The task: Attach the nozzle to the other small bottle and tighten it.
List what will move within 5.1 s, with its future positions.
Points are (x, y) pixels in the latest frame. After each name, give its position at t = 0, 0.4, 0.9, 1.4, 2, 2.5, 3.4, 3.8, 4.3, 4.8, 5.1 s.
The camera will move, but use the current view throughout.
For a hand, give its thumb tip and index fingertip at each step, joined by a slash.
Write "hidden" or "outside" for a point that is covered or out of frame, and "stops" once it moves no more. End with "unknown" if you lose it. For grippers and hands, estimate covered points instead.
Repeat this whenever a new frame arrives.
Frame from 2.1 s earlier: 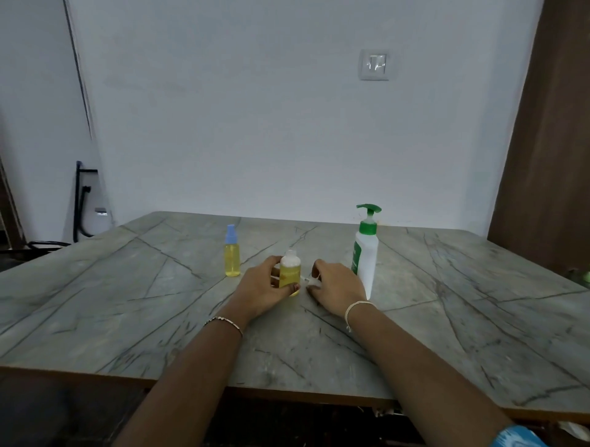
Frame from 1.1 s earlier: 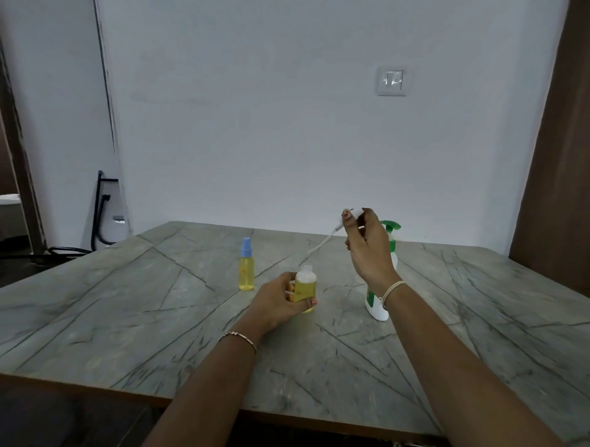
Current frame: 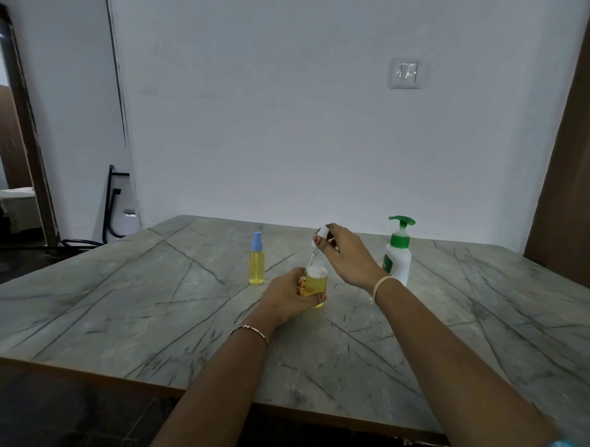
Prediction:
white spray nozzle with tube: (320, 237) (344, 207) (323, 234) (320, 253) (318, 255) stops
right hand: (315, 236)/(317, 242) (340, 204)/(338, 214) (317, 235)/(322, 243) (317, 252)/(311, 254) (316, 245)/(328, 253) (339, 247)/(334, 241) (315, 260)/(314, 248) (323, 254)/(314, 242) (317, 258)/(321, 247) (313, 260)/(319, 249) (320, 258)/(311, 250)

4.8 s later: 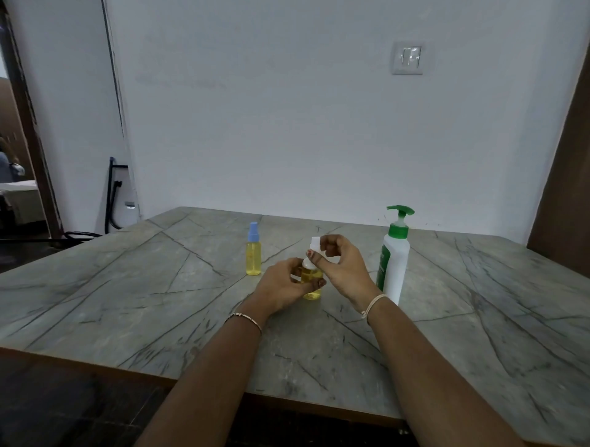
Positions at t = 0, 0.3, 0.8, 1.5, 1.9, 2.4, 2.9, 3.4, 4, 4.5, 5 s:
small clear bottle of yellow liquid: (313, 278) (312, 278) (313, 279) (311, 279) (311, 278) (312, 279) (311, 278) (310, 278) (312, 277) (312, 266) (310, 257)
white spray nozzle with tube: (314, 247) (314, 248) (314, 247) (314, 247) (314, 247) (314, 248) (312, 247) (313, 247) (314, 247) (315, 238) (312, 232)
small spray bottle with blue nozzle: (254, 252) (254, 252) (254, 252) (254, 252) (254, 252) (254, 252) (254, 252) (254, 252) (254, 252) (253, 251) (271, 248)
left hand: (325, 280)/(312, 265) (325, 280)/(311, 264) (326, 281)/(311, 265) (323, 282)/(310, 267) (321, 281)/(307, 271) (329, 283)/(313, 263) (326, 286)/(316, 267) (324, 286)/(311, 263) (273, 281)/(264, 270) (264, 266)/(241, 248) (281, 258)/(263, 247)
right hand: (310, 250)/(316, 239) (317, 248)/(308, 240) (315, 249)/(307, 240) (308, 247)/(311, 242) (313, 247)/(316, 239) (313, 251)/(311, 243) (307, 253)/(307, 242) (309, 257)/(312, 249) (296, 291)/(308, 269) (298, 277)/(310, 259) (297, 266)/(311, 251)

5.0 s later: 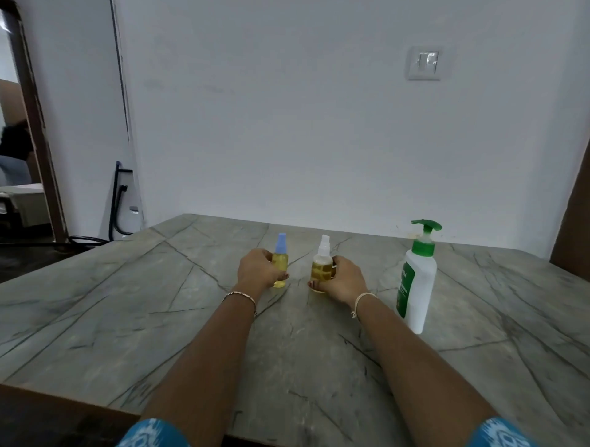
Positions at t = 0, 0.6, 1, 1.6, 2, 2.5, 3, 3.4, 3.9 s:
white and green Dettol pump bottle: (418, 280) (418, 280) (418, 280) (418, 280) (419, 276) (413, 277) (390, 271) (382, 265) (375, 260)
left hand: (291, 274)/(272, 261) (293, 269)/(277, 263) (292, 278)/(270, 258) (299, 301)/(292, 289) (313, 313)/(313, 302) (314, 323)/(312, 309) (317, 325)/(312, 309) (296, 299)/(282, 289) (290, 282)/(284, 268)
right hand: (308, 282)/(323, 265) (308, 280)/(326, 264) (306, 283)/(328, 263) (361, 284)/(367, 282) (387, 286)/(441, 272) (401, 286)/(423, 281) (388, 285)/(392, 269) (381, 278)/(382, 262) (379, 273)/(371, 255)

